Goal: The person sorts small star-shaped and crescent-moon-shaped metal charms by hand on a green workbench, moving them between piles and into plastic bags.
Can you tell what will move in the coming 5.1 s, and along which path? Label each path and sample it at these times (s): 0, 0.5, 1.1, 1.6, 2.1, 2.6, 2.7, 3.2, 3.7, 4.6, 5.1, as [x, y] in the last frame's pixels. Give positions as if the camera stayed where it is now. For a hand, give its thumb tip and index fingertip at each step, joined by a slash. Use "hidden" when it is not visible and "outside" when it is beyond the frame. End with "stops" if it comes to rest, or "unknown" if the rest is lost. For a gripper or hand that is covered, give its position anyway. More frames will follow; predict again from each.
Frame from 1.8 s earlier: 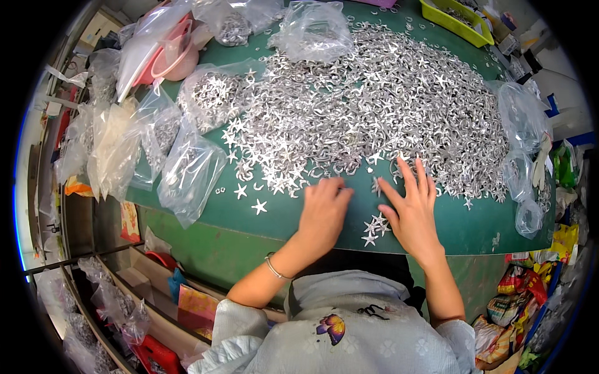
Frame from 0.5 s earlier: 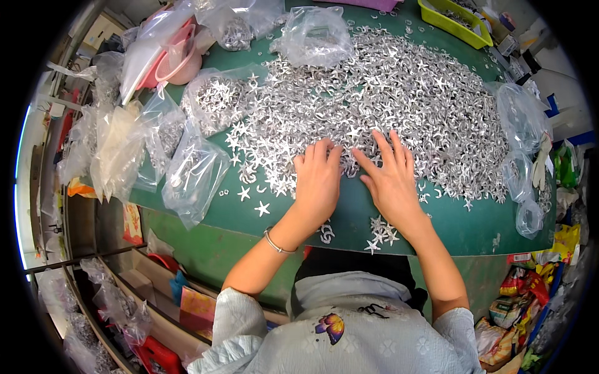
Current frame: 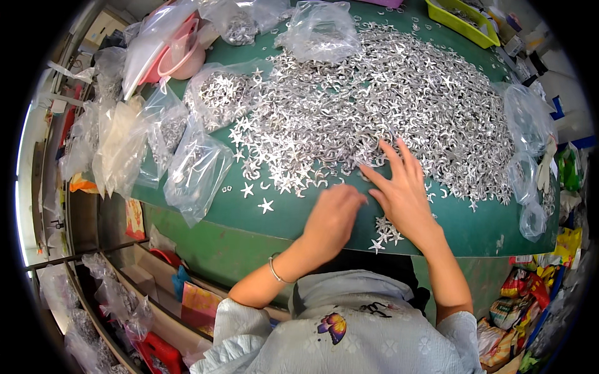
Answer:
bunch of silver star charms: [386, 234] [386, 234] [386, 234] [386, 234] [374, 219] [366, 258] [361, 262] [240, 101] hidden hidden hidden
left hand: [352, 208]/[362, 199] [351, 188]/[355, 173] [361, 228]/[371, 212] [362, 225]/[377, 206] [365, 238]/[392, 255] [366, 241]/[382, 247] [366, 247]/[377, 253] [232, 101]/[242, 88] [302, 185]/[307, 167] [321, 217]/[330, 198] [338, 222]/[343, 203]
right hand: [374, 191]/[364, 167] [384, 208]/[382, 193] [411, 213]/[388, 199] [415, 215]/[393, 196] [371, 244]/[363, 218] [378, 278]/[373, 270] [388, 263]/[384, 258] [393, 241]/[387, 238] [396, 231]/[390, 223] [352, 233]/[350, 205] [352, 214]/[350, 187]

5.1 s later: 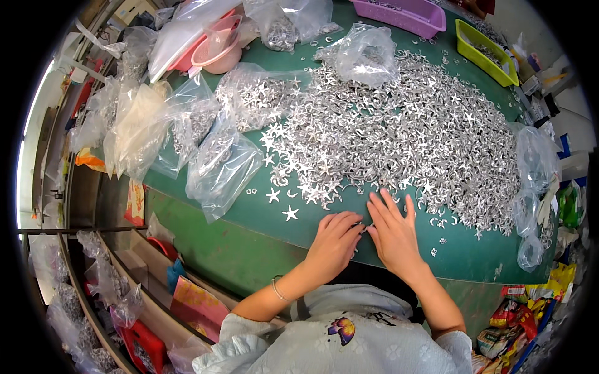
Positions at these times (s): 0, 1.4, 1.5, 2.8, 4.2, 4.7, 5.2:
left hand: [356, 236]/[363, 219] [361, 247]/[370, 229] [361, 248]/[370, 230] [399, 238]/[410, 219] [396, 224]/[406, 219] [409, 236]/[418, 225] [415, 232]/[433, 215]
right hand: [368, 230]/[370, 205] [384, 255]/[385, 227] [384, 255]/[386, 227] [417, 252]/[430, 227] [407, 266]/[419, 239] [419, 276]/[437, 247] [432, 243]/[445, 219]

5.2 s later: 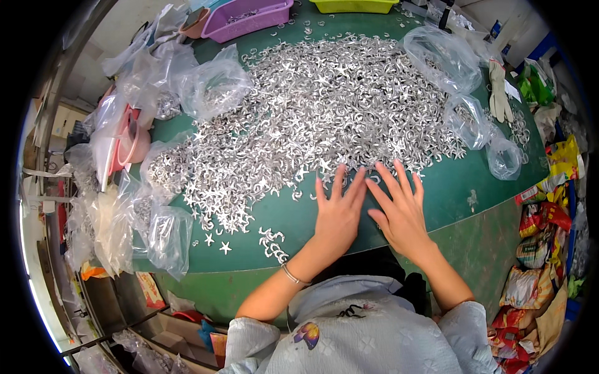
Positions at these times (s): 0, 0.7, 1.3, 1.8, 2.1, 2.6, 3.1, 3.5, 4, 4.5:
bunch of small square silver charms: hidden [385, 220] [385, 220] [384, 221] [387, 218] [375, 227] [373, 266] [421, 250] [507, 172] hidden
left hand: [352, 209]/[361, 184] [343, 206]/[353, 186] [332, 206]/[334, 193] [371, 230]/[376, 214] [374, 238]/[379, 221] [368, 230]/[393, 237] [374, 247]/[384, 258] [432, 241]/[444, 228] [373, 225]/[383, 216] [298, 229]/[298, 213]
right hand: [371, 213]/[371, 183] [379, 186]/[378, 177] [389, 180]/[392, 177] [392, 200]/[387, 193] [399, 214]/[391, 199] [379, 239]/[371, 221] [408, 262]/[409, 250] [427, 225]/[408, 207] [509, 163]/[504, 155] [438, 179]/[440, 156]

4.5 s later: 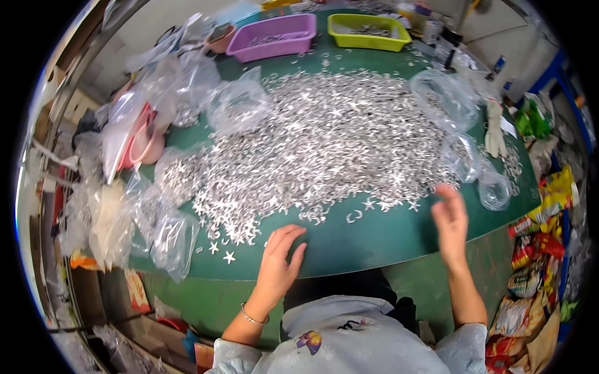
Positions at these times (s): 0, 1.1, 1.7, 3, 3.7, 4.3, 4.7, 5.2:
left hand: [301, 246]/[303, 230] [320, 237]/[316, 218] [348, 249]/[348, 240] [327, 232]/[333, 211] [294, 247]/[290, 230] [307, 234]/[307, 207] [318, 247]/[317, 224] [298, 237]/[297, 214]
right hand: [432, 207]/[434, 186] [367, 221]/[364, 214] [350, 219]/[344, 205] [345, 220]/[343, 197] [354, 237]/[347, 227] [327, 238]/[311, 216] [342, 229]/[333, 207] [333, 247]/[321, 235]

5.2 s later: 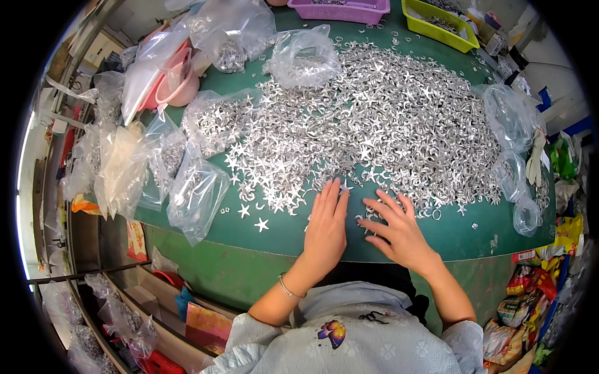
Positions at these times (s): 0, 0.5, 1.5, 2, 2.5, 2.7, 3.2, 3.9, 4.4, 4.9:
small silver ring charm: hidden hidden hidden [367, 202] [365, 202] [368, 204] [373, 215] [474, 206] [528, 178] hidden
left hand: [340, 214]/[345, 190] [376, 245]/[398, 215] [348, 232]/[362, 203] [348, 229]/[362, 209] [353, 225]/[362, 207] [355, 217]/[358, 199] [371, 225]/[372, 209] [348, 214]/[352, 202] [349, 219]/[356, 207] [351, 220]/[357, 205]
right hand: [375, 233]/[367, 218] [415, 223]/[412, 214] [381, 220]/[381, 199] [397, 204]/[397, 190] [371, 205]/[373, 200] [372, 207]/[374, 203] [374, 217]/[377, 214] [471, 210]/[474, 207] [528, 180]/[529, 180] [532, 172]/[532, 171]

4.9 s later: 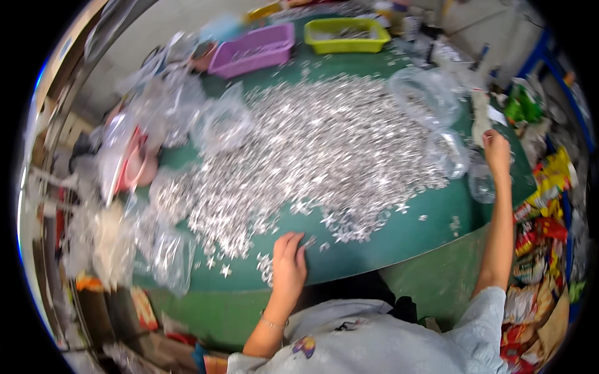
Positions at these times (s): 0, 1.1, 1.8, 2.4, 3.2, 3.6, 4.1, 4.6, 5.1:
left hand: [301, 249]/[300, 234] [322, 252]/[322, 236] [285, 235]/[284, 215] [306, 263]/[315, 238] [289, 244]/[292, 227] [294, 234]/[292, 221] [310, 218]/[308, 207] [304, 226]/[305, 214] [295, 235]/[300, 213]
right hand: [483, 135]/[485, 134] [357, 219]/[352, 203] [306, 220]/[303, 213] [304, 215]/[290, 208] [321, 214]/[316, 208] [330, 228]/[326, 219] [332, 222]/[333, 215] [339, 216]/[334, 210] [341, 245]/[335, 233]

